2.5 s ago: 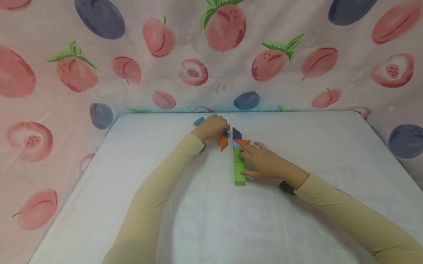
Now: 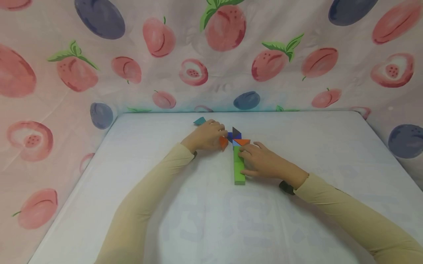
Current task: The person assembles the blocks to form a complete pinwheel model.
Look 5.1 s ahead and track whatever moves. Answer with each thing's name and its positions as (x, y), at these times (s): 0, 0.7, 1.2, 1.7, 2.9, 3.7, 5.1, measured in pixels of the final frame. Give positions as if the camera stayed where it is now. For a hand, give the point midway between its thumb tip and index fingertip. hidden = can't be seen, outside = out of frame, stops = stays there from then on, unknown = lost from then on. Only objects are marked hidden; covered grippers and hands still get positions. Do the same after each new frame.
left hand: (225, 140) (227, 137) (227, 135) (227, 139) (223, 140) (216, 136) (226, 140)

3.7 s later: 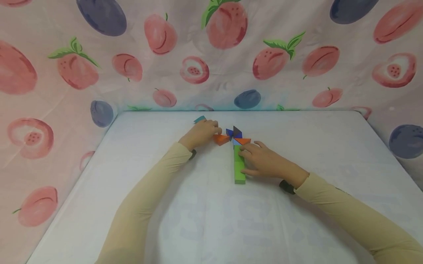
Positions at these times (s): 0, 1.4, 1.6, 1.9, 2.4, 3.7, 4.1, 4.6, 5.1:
left hand: (217, 134) (226, 139) (228, 138) (228, 137) (229, 135) (226, 136) (227, 136) (227, 136) (234, 135)

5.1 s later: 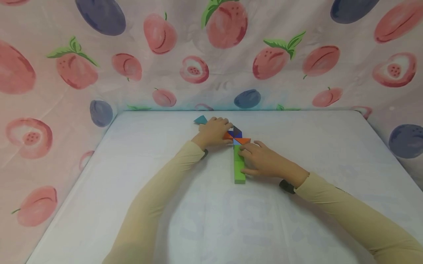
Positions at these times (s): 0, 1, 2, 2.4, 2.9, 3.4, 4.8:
left hand: (234, 134) (203, 119) (202, 118) (207, 124) (206, 127) (206, 127) (212, 130)

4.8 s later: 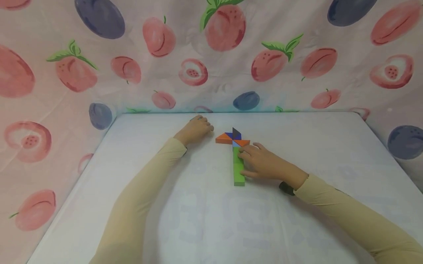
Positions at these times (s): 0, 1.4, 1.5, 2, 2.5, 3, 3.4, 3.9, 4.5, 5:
plain wooden triangular block: hidden (211, 145) (211, 145) (211, 145) (214, 145) (218, 146) (222, 146) (226, 145) stops
left hand: (212, 132) (211, 144) (211, 144) (213, 143) (214, 143) (221, 144) (224, 144) (229, 142) stops

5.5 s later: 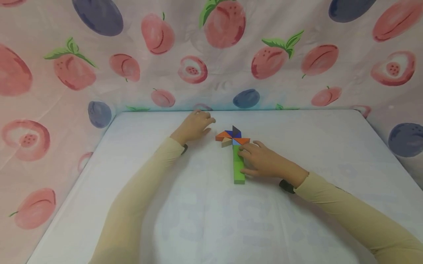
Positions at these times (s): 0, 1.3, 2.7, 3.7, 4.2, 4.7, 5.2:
teal triangular block: hidden (199, 129) (224, 153) stops
left hand: (214, 127) (199, 127) (226, 150) (228, 140) (229, 142) stops

